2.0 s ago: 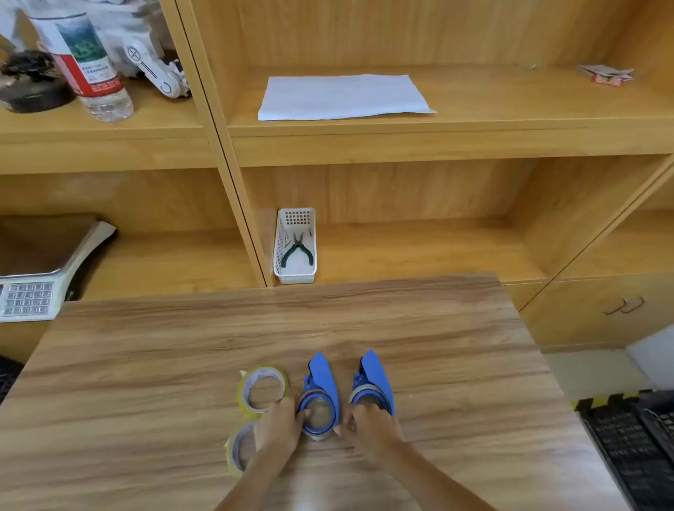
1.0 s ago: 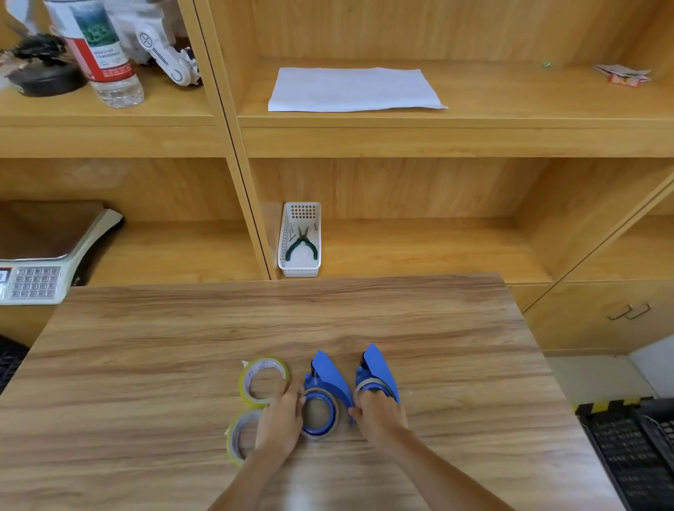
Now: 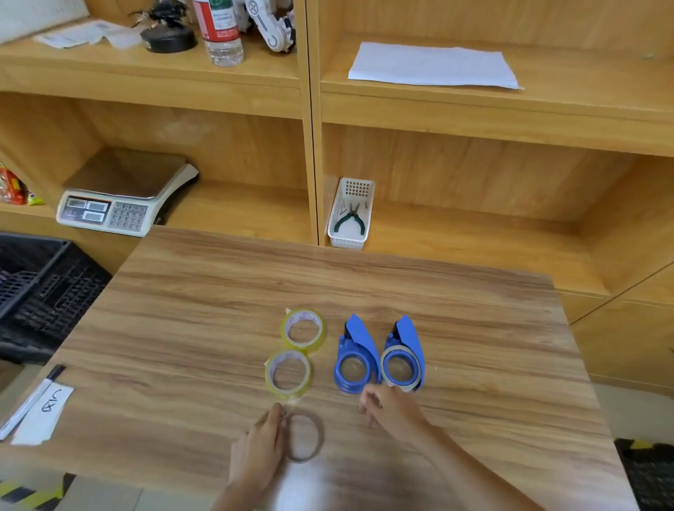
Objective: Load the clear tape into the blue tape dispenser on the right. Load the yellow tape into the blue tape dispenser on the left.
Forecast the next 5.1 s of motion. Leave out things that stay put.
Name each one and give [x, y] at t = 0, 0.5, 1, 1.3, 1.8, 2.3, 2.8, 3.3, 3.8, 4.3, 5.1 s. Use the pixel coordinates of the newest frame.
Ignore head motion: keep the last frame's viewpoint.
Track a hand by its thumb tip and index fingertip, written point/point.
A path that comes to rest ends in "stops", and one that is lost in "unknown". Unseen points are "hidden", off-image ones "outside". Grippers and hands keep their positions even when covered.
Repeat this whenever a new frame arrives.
yellow tape roll: [288, 374] [288, 374] [288, 374] [288, 374] [288, 374] [288, 374] [288, 374] [288, 374] [288, 374] [294, 375] [353, 365]
nearly empty clear tape roll: [399, 368] [400, 367] [404, 364] [404, 365] [409, 366] [416, 365] [354, 380] [301, 433] [305, 427] stops
left hand: [287, 418]/[283, 415] [318, 381]/[310, 365] [408, 387]/[392, 337] [408, 387]/[395, 336] [413, 386]/[402, 334] [424, 389]/[405, 342] [363, 409]/[342, 348] [316, 465]/[290, 394] [282, 401]/[290, 380] [277, 405]/[287, 406] [339, 427]/[345, 407]
right hand: [366, 396]/[365, 412] [412, 365]/[403, 342] [417, 370]/[425, 337] [432, 367]/[434, 331] [446, 370]/[431, 333] [436, 354]/[423, 337] [366, 361]/[364, 361] [330, 407]/[313, 404] [346, 405]/[316, 396] [342, 371]/[351, 383] [370, 356]/[383, 371]

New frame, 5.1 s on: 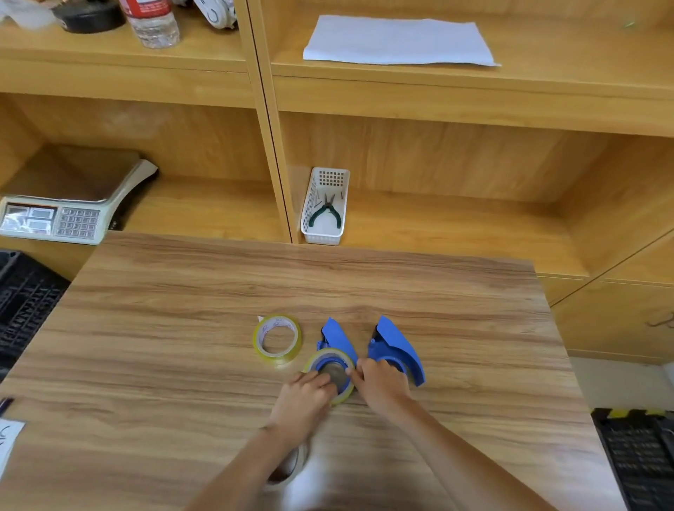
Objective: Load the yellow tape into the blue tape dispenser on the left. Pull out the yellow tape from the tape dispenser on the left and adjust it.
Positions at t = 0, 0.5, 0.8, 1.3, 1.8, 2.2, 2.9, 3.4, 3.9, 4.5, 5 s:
yellow tape roll: [277, 338] [277, 338] [277, 338] [277, 338] [278, 338] [284, 332] [389, 366] [387, 371] [389, 373] [389, 377] [390, 379]
left hand: [318, 444]/[324, 422] [315, 438]/[329, 410] [317, 437]/[331, 398] [307, 405]/[319, 405] [260, 383]/[271, 355] [266, 382]/[283, 357] [362, 431]/[391, 404] [352, 438]/[383, 414] [363, 439]/[391, 395] [364, 432]/[385, 400] [300, 367]/[305, 366]
right hand: [348, 365]/[362, 380] [351, 366]/[364, 374] [363, 345]/[367, 358] [370, 367]/[363, 372] [377, 348]/[370, 362] [366, 341]/[359, 351] [408, 355]/[410, 342] [413, 353]/[407, 337] [413, 358]/[415, 340] [419, 353]/[423, 362] [337, 366]/[349, 333]

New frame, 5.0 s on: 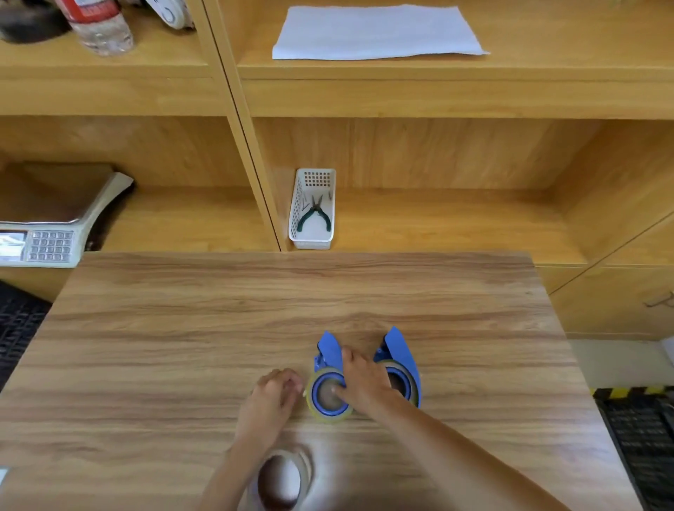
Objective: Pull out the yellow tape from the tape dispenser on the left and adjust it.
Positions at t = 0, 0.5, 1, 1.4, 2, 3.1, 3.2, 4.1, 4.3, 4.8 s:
blue tape dispenser: [330, 369] [317, 364] [334, 335] [344, 346] [344, 360] [359, 355] [361, 357] [366, 360] [369, 358] [373, 365]
yellow tape roll: [330, 393] [310, 391] [325, 372] [341, 384] [352, 405] [367, 394] [369, 396] [373, 401] [370, 399] [371, 405]
left hand: [297, 388]/[302, 387] [271, 396]/[286, 390] [328, 384]/[333, 352] [348, 387]/[355, 373] [346, 362]/[365, 381] [371, 395]/[374, 390] [377, 396]/[375, 382] [387, 372]/[389, 380] [383, 369]/[390, 381] [388, 409]/[390, 381]
right hand: [335, 382]/[346, 345] [320, 370]/[334, 334] [335, 356]/[341, 322] [358, 372]/[369, 313] [342, 365]/[355, 307] [371, 310]/[365, 304] [373, 305]/[371, 303] [382, 293]/[387, 303] [388, 289]/[388, 298] [395, 284]/[393, 295]

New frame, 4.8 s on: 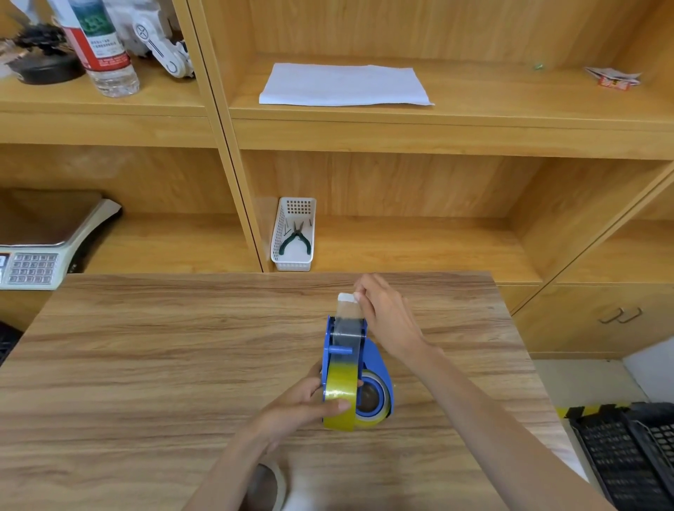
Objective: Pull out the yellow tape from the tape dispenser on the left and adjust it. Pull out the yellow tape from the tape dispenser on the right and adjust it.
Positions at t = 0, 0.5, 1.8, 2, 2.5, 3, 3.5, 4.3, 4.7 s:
blue tape dispenser: [343, 360] [345, 359] [329, 346] [323, 351] [298, 373] [291, 372] [292, 377] [304, 412] [304, 412]
yellow tape roll: [341, 395] [340, 396] [325, 375] [319, 378] [291, 396] [285, 395] [285, 400] [290, 409] [293, 415]
left hand: [357, 399]/[360, 378] [347, 369]/[362, 379] [315, 346]/[326, 359] [313, 358]/[303, 342] [288, 391]/[279, 344] [281, 395]/[274, 349] [281, 393]/[277, 349] [312, 392]/[332, 347] [327, 385]/[343, 339]
right hand: [364, 291]/[362, 300] [368, 285]/[365, 295] [320, 327]/[331, 321] [309, 333]/[330, 318] [288, 359]/[312, 352] [278, 361]/[303, 346] [300, 366]/[310, 367] [363, 375]/[360, 330] [378, 382]/[374, 333]

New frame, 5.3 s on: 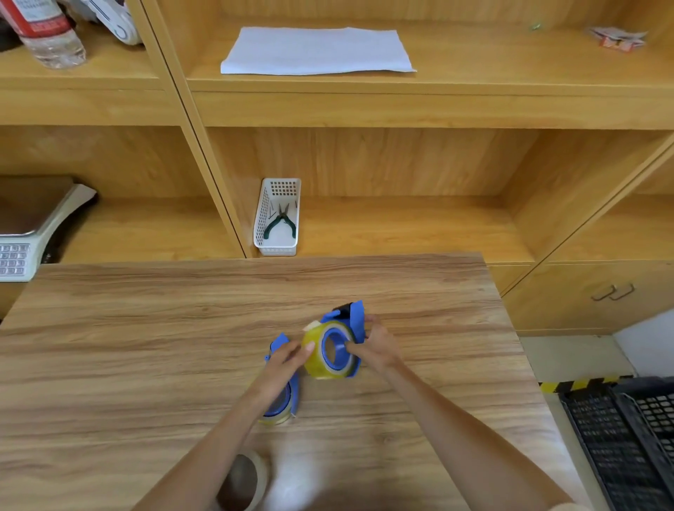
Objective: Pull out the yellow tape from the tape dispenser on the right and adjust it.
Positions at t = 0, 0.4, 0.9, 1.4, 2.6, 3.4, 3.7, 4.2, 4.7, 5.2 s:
blue tape dispenser: [343, 335] [318, 329] [313, 336] [307, 340] [300, 345] [297, 350] [299, 346] [306, 346] [308, 345] [313, 347]
yellow tape roll: [329, 350] [301, 345] [303, 359] [302, 366] [300, 372] [298, 377] [299, 372] [307, 373] stops
left hand: [317, 345]/[320, 343] [304, 350]/[315, 335] [310, 372]/[319, 359] [311, 344]/[319, 348] [309, 341]/[303, 359] [307, 347]/[307, 365] [310, 344]/[309, 358] [314, 349]/[319, 360] [320, 369]/[316, 374] [325, 374]/[321, 364]
right hand: [344, 346]/[360, 321] [319, 342]/[332, 318] [319, 307]/[320, 287] [318, 307]/[312, 308] [308, 332]/[311, 323] [317, 335]/[314, 324] [315, 332]/[314, 329] [318, 331]/[325, 334] [321, 329]/[329, 328] [329, 321]/[331, 324]

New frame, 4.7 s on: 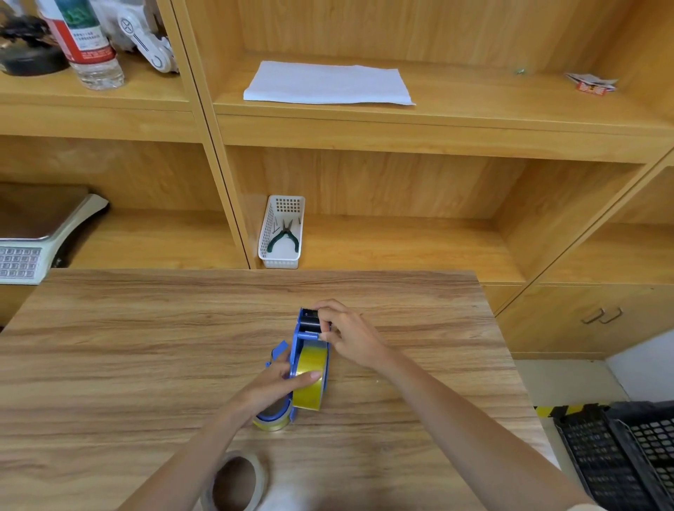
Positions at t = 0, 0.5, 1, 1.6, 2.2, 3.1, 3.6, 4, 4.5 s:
blue tape dispenser: [310, 351] [314, 353] [315, 352] [325, 326] [334, 332] [334, 339] [328, 320] [344, 337] [344, 370]
yellow tape roll: [310, 377] [312, 378] [315, 378] [324, 355] [330, 361] [329, 368] [332, 350] [340, 363] [338, 394]
left hand: [322, 371]/[317, 377] [326, 375]/[322, 368] [323, 355]/[324, 359] [329, 364]/[334, 353] [336, 365]/[341, 347] [334, 377]/[340, 354] [326, 346]/[334, 339] [331, 356]/[333, 356] [329, 389]/[319, 370]
right hand: [323, 334]/[331, 333] [331, 326]/[333, 329] [329, 318]/[328, 322] [346, 280]/[346, 287] [363, 267]/[359, 275] [355, 301]/[345, 299] [324, 306]/[326, 290] [329, 321]/[345, 306] [326, 357]/[350, 349]

